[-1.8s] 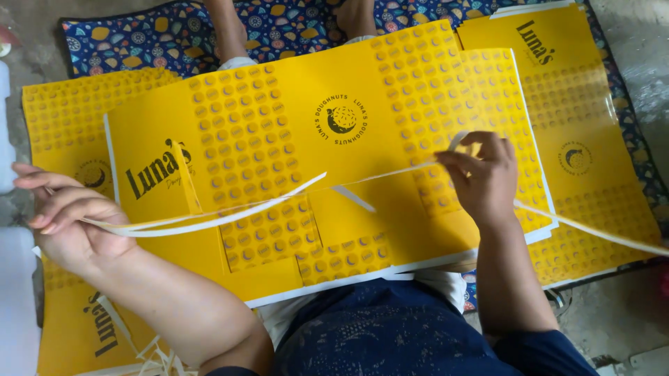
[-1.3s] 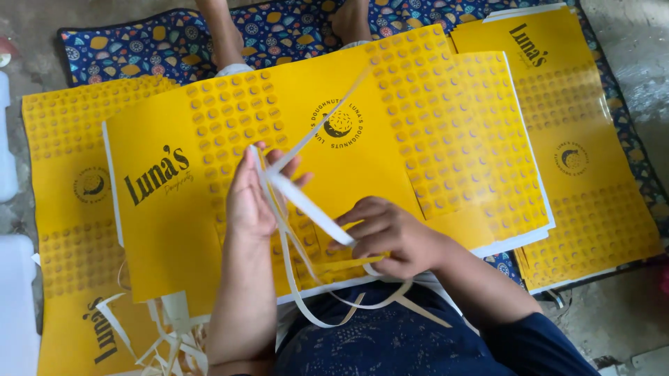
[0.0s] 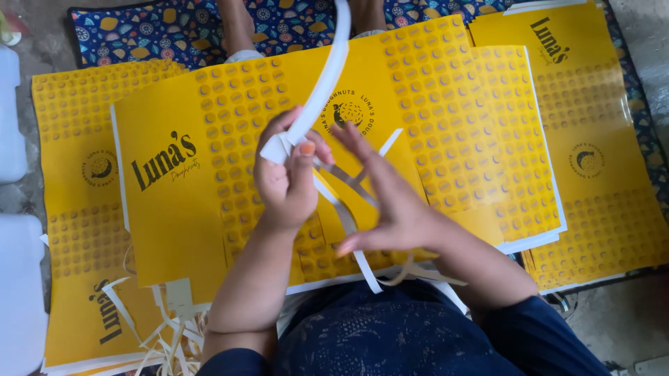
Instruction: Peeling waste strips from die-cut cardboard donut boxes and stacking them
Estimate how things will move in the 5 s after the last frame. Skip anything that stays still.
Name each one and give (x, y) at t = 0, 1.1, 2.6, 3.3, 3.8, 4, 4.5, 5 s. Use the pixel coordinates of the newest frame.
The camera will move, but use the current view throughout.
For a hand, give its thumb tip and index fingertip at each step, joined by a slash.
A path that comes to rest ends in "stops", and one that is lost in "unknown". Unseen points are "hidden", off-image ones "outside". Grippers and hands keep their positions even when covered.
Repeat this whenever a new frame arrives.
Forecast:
bunch of yellow-white cardboard strips: (298, 146) (352, 182) (325, 175) (260, 165) (232, 186) (238, 186) (222, 236) outside
left hand: (307, 145)/(298, 112) (376, 214)/(363, 164) (344, 184)/(335, 206) (242, 146)/(265, 138) (206, 168)/(238, 167) (215, 167)/(245, 176) (199, 239)/(189, 238) outside
right hand: (338, 250)/(350, 128) (349, 199)/(354, 184) (369, 152)/(367, 157) (311, 192)/(302, 161) (296, 232)/(296, 184) (307, 209)/(303, 197) (253, 232)/(242, 215) (177, 364)/outside

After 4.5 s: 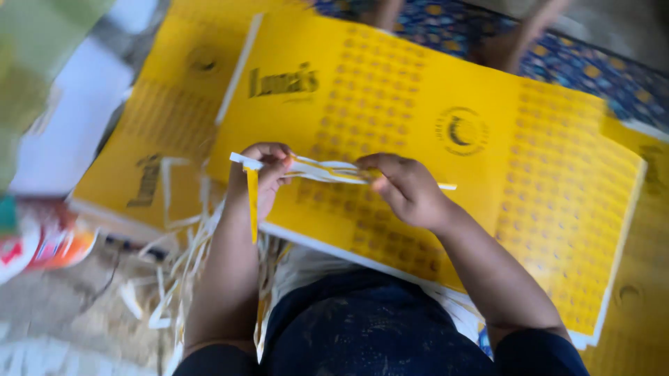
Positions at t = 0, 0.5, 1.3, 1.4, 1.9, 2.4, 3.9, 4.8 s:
bunch of yellow-white cardboard strips: (319, 170) (177, 270) (205, 271) (203, 271) (206, 256) hidden hidden hidden
yellow donut box sheet with slotted flaps: (402, 131) (402, 131) (402, 131) (402, 131) (402, 131) (402, 131) (409, 144) (465, 161)
left hand: (288, 162)/(279, 157) (159, 294)/(159, 289) (210, 305)/(191, 281) (211, 290)/(183, 276) (239, 273)/(207, 267) (275, 161)/(260, 132) (264, 122)/(223, 103) (242, 121)/(228, 96)
right hand: (365, 180)/(355, 161) (199, 258)/(180, 260) (248, 282)/(222, 261) (249, 281)/(221, 262) (240, 299)/(203, 278) (431, 208)/(437, 181) (569, 220)/(589, 216) (618, 285)/(636, 285)

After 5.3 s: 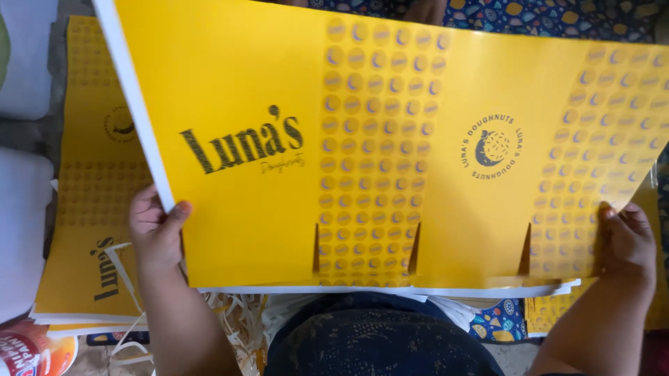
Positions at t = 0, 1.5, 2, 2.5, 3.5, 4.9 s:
yellow donut box sheet with slotted flaps: (434, 151) (421, 172) (592, 114) outside (625, 156) (574, 161)
yellow donut box sheet with white edges: (308, 186) (308, 186) (308, 186) (308, 186) (308, 186) (397, 180)
left hand: (185, 207)/(162, 184) (229, 261)/(211, 215) (385, 21)/outside (592, 18)/(600, 4) (532, 88)/(536, 79) (224, 116)/(188, 98)
right hand: (607, 213)/(619, 208) (590, 238)/(590, 218) (642, 268)/outside (621, 292)/(646, 303) (557, 276)/(573, 277) (455, 138)/(458, 116)

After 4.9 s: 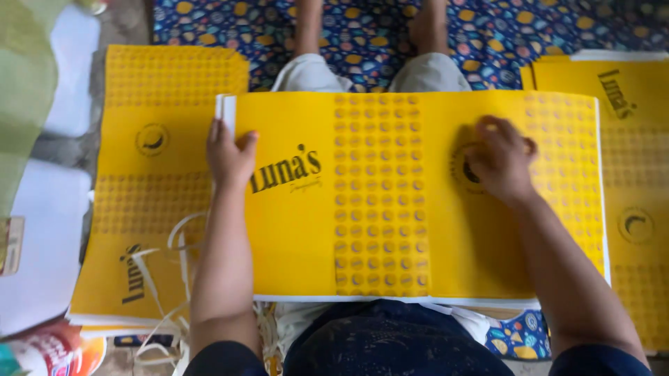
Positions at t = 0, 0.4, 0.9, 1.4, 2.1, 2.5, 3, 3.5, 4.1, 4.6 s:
yellow donut box sheet with white edges: (418, 195) (410, 198) (408, 192) (403, 186) (412, 188) (408, 187) (411, 185) (409, 188) stops
white cardboard edge strip: (228, 131) (231, 163) (230, 175) (221, 180) (233, 186) (221, 184) (219, 172) (221, 178) (223, 173) (204, 181)
left hand: (253, 134)/(222, 118) (256, 134)/(230, 119) (230, 143)/(217, 126) (226, 147)/(216, 130) (241, 148)/(231, 138) (222, 143)/(220, 137) (222, 139)/(222, 135) (222, 150)/(222, 144) (226, 152)/(226, 143) (200, 154)/(209, 155)
right hand: (476, 155)/(479, 133) (350, 134)/(352, 94) (343, 120)/(346, 90) (348, 110)/(349, 79) (344, 103)/(343, 84) (333, 104)/(333, 84) (354, 88)/(339, 73) (291, 120)/(285, 78) (280, 128)/(274, 91) (252, 167)/(251, 128)

